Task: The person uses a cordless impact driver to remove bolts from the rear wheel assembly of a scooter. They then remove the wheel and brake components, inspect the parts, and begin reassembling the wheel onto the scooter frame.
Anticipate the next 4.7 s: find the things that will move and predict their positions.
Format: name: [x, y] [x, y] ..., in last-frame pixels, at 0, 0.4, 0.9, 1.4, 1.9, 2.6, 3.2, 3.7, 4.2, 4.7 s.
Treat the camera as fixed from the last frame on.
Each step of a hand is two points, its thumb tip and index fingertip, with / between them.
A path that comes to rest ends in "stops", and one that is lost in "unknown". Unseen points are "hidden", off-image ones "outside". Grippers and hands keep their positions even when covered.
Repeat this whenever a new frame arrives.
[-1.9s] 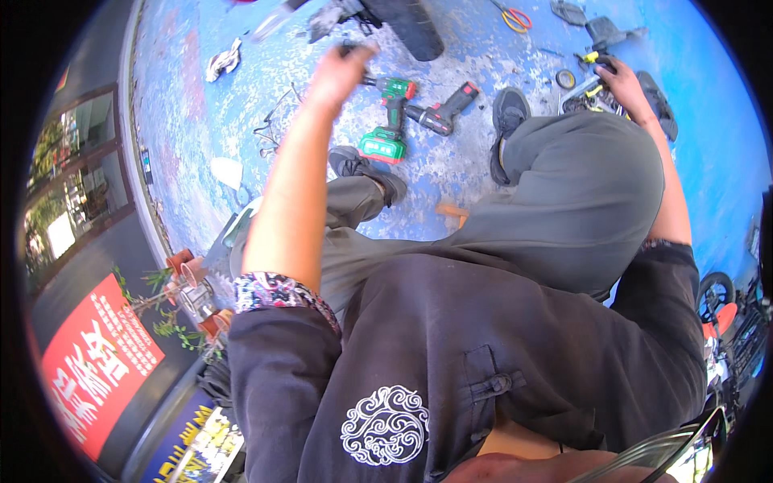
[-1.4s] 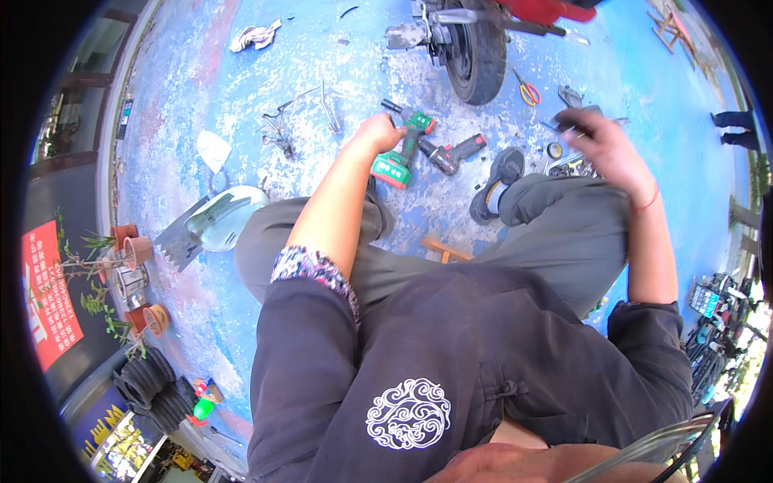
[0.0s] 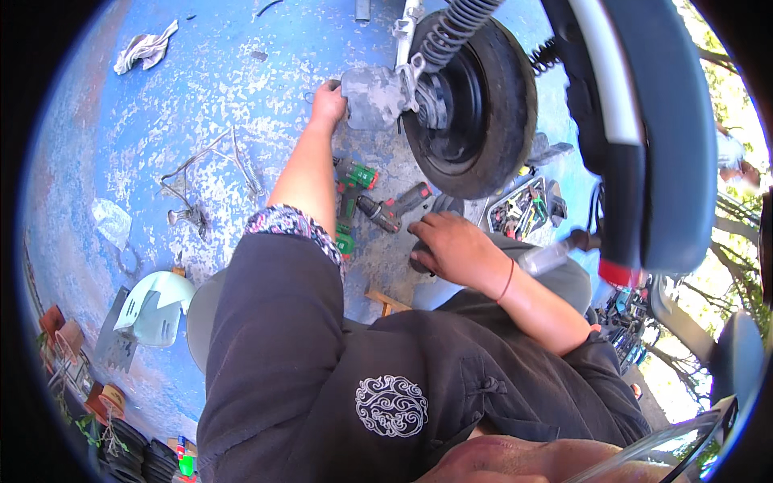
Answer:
worn grey metal footrest plate: [371, 98] [370, 74] [378, 74] [386, 84] [390, 90] [369, 84] [376, 85] [371, 85] [365, 83] [361, 75]
left hand: [351, 87]/[349, 84] [379, 78]/[382, 72] [379, 70]/[387, 65] [375, 74]/[394, 77] [389, 80]/[398, 72] [373, 67]/[391, 68] [388, 73]/[399, 66] [392, 85]/[399, 74] [370, 71]/[378, 64] [371, 68]/[379, 65]
right hand: [422, 257]/[419, 232] [414, 277]/[419, 258] [389, 203]/[393, 180] [399, 101]/[381, 108] [404, 111]/[389, 111] [384, 109]/[376, 110] [400, 178]/[394, 180] [462, 189]/[488, 163] [459, 186]/[475, 167] [457, 182]/[477, 162]

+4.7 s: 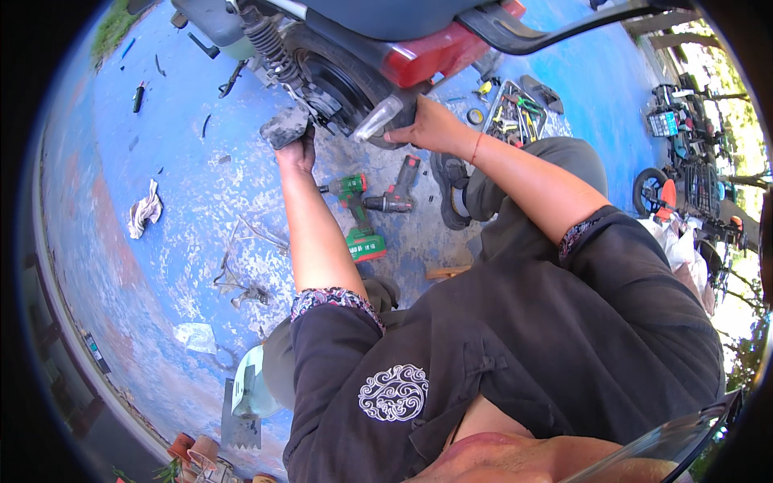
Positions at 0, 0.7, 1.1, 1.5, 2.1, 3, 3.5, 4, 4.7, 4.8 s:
worn grey metal footrest plate: [285, 127] [283, 125] [283, 125] [281, 126] [284, 129] [292, 131] [306, 120] [302, 119] [301, 128] [299, 128]
left hand: [284, 118]/[288, 111] [283, 113]/[287, 108] [283, 115]/[287, 108] [286, 114]/[287, 109] [281, 121]/[281, 112] [299, 118]/[304, 112] [293, 116]/[300, 106] [291, 113]/[299, 102] [286, 116]/[301, 107] [287, 117]/[300, 108]

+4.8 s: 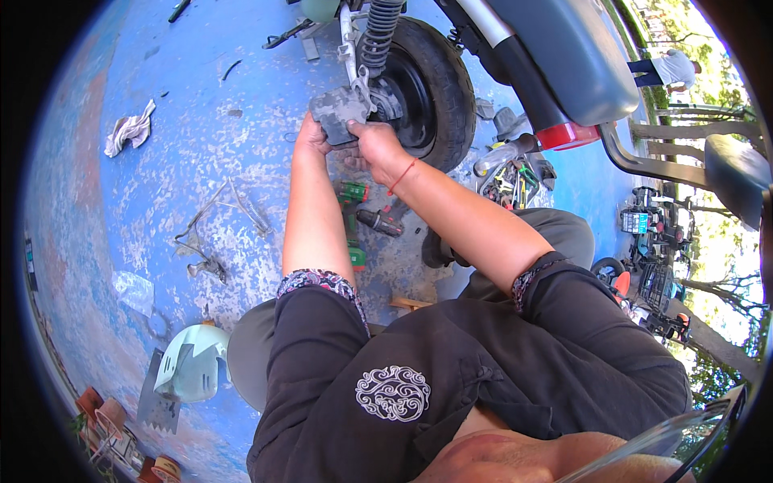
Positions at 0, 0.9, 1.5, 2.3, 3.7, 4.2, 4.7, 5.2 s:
worn grey metal footrest plate: [338, 115] [340, 112] [342, 117] [343, 124] [320, 107] stops
left hand: [328, 98]/[343, 96] [334, 93]/[347, 91] [339, 102]/[349, 101] [362, 109]/[365, 106] [327, 99]/[330, 91] [349, 107]/[347, 94] [356, 113]/[352, 97] [345, 106]/[345, 103]
right hand: [351, 121]/[341, 131] [353, 126]/[343, 130] [356, 133]/[348, 137] [383, 185]/[380, 183] [430, 159]/[446, 137] [435, 155]/[444, 141] [434, 156]/[446, 134] [435, 151]/[450, 131]

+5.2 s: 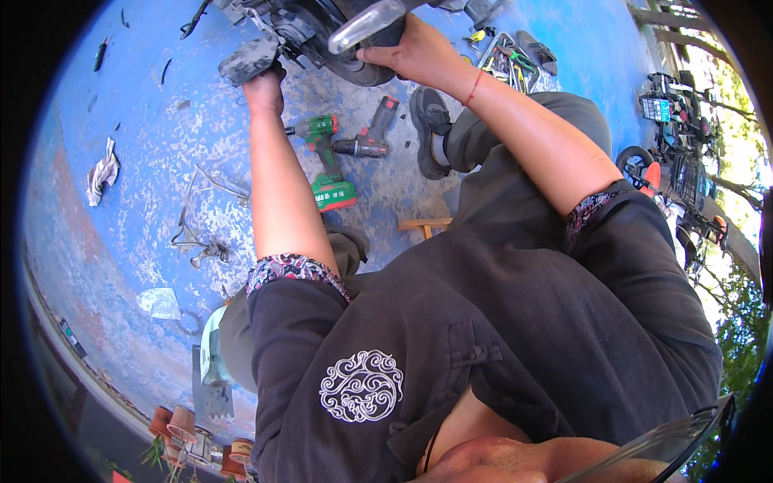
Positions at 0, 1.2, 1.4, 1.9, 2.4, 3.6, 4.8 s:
worn grey metal footrest plate: [249, 60] [252, 60] [248, 61] [228, 74] [246, 64] [264, 60] [268, 62]
left hand: [268, 51]/[268, 49] [263, 47]/[275, 66] [273, 50]/[286, 65] [256, 88]/[253, 97] [282, 53]/[272, 49] [257, 64]/[264, 50] [249, 52]/[256, 45]
right hand: [365, 55]/[384, 28] [373, 48]/[390, 21] [378, 43]/[398, 20] [366, 48]/[388, 23] [368, 60]/[394, 33] [388, 126]/[406, 110] [271, 54]/[275, 78]

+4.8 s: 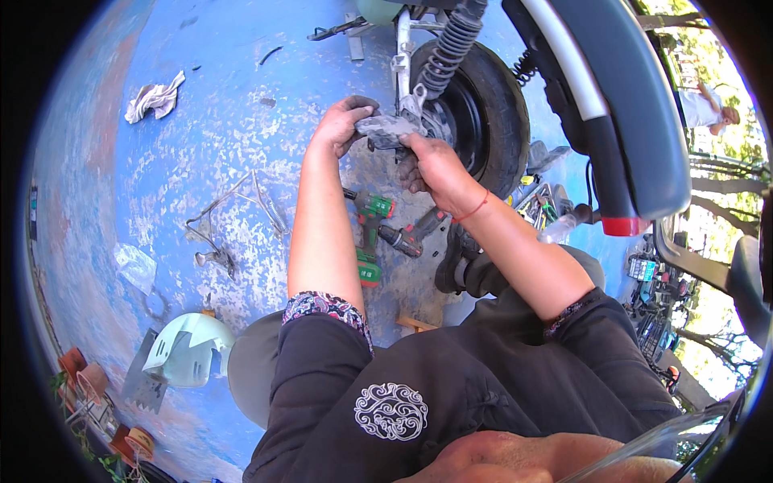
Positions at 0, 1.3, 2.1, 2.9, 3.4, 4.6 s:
worn grey metal footrest plate: [386, 130] [400, 136] [397, 130] [390, 135] [375, 128] [366, 112]
left hand: [373, 107]/[379, 103] [407, 117]/[412, 122] [390, 106]/[405, 116] [405, 149]/[410, 135] [401, 145]/[404, 130] [425, 128]/[409, 128]
right hand: [408, 135]/[397, 156] [393, 163]/[385, 143] [409, 141]/[386, 145] [416, 181]/[406, 195] [487, 167]/[503, 139] [482, 164]/[492, 145]

